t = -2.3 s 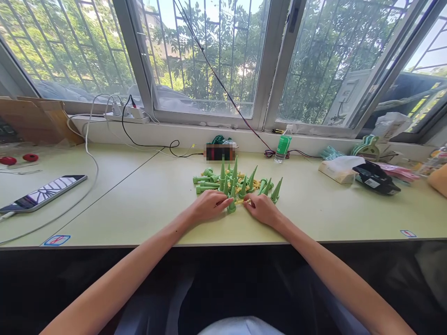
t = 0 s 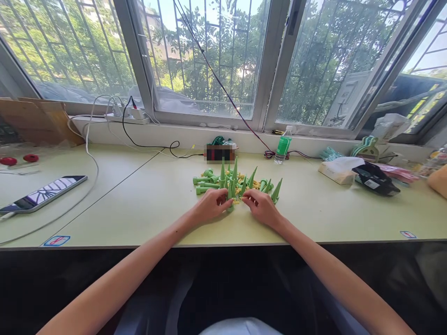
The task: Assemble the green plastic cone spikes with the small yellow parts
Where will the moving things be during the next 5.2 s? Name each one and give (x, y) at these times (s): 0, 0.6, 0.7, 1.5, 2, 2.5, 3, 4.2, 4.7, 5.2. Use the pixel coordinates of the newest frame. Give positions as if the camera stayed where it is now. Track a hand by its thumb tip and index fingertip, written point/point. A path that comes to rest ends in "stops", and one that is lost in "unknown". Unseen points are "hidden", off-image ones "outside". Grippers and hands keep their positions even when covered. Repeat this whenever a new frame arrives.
left hand: (232, 201)/(223, 206) (232, 199)/(223, 204) (233, 200)/(224, 204) (235, 206)/(224, 208) (234, 206)/(229, 209) stops

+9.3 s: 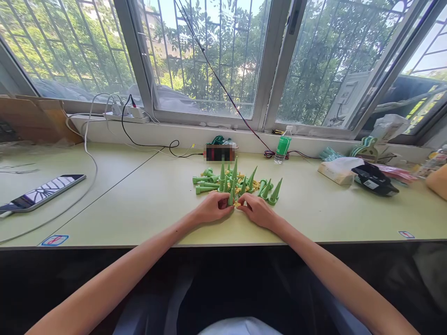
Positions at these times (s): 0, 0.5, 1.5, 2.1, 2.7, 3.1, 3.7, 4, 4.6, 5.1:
left hand: (232, 207)/(223, 209) (233, 209)/(230, 210) (232, 209)/(234, 209) (232, 210)/(235, 209) (232, 209)/(235, 208) (233, 209)/(235, 208) (233, 209)/(235, 208) (233, 209)/(236, 208) (233, 208)/(235, 208) (233, 210)/(229, 211)

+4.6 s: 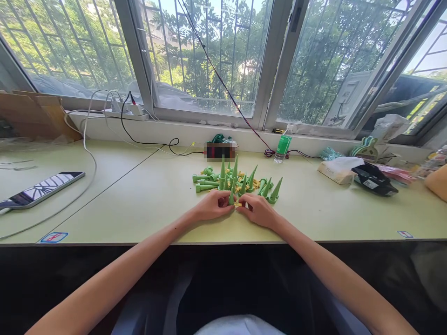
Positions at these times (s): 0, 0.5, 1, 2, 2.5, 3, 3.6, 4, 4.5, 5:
left hand: (232, 207)/(234, 206) (232, 209)/(229, 210) (233, 208)/(226, 210) (235, 207)/(237, 204) (236, 207)/(237, 204) (235, 206)/(237, 204) (234, 206)/(236, 204) (234, 207)/(238, 204) (235, 207)/(226, 209) (238, 213)/(225, 212)
right hand: (238, 208)/(240, 208) (238, 207)/(242, 210) (238, 207)/(243, 211) (236, 208)/(236, 211) (237, 207)/(237, 213) (237, 208)/(237, 212) (237, 208)/(237, 212) (237, 205)/(238, 210) (239, 199)/(238, 202) (234, 205)/(237, 203)

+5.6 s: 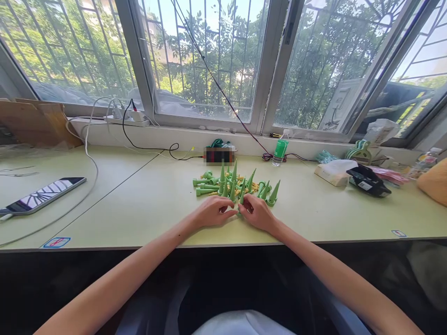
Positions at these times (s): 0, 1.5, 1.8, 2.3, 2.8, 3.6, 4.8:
green plastic cone spike: (242, 196) (247, 173) (247, 174) (245, 179) stops
left hand: (237, 212)/(232, 213) (232, 212)/(226, 219) (233, 212)/(226, 218) (233, 212)/(227, 219) (230, 207)/(222, 215) (208, 191)/(206, 193) (204, 194)/(205, 193)
right hand: (240, 205)/(246, 209) (245, 170)/(251, 175) (246, 171)/(251, 175) (243, 177)/(248, 181) (242, 177)/(247, 174) (241, 202)/(245, 208) (240, 205)/(243, 211)

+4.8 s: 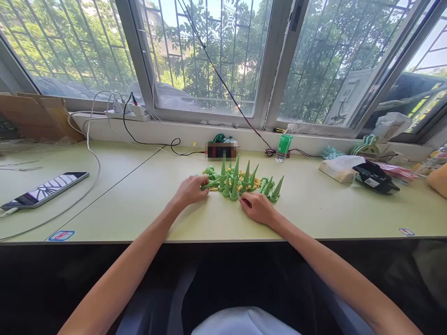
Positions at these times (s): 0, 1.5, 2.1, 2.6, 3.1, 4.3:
green plastic cone spike: (206, 186) (208, 187) (230, 203) (226, 197) stops
left hand: (206, 189)/(207, 189) (214, 191)/(213, 196) (237, 206)/(234, 212) (240, 208)/(237, 203) (234, 200)/(228, 203) (234, 199)/(221, 203)

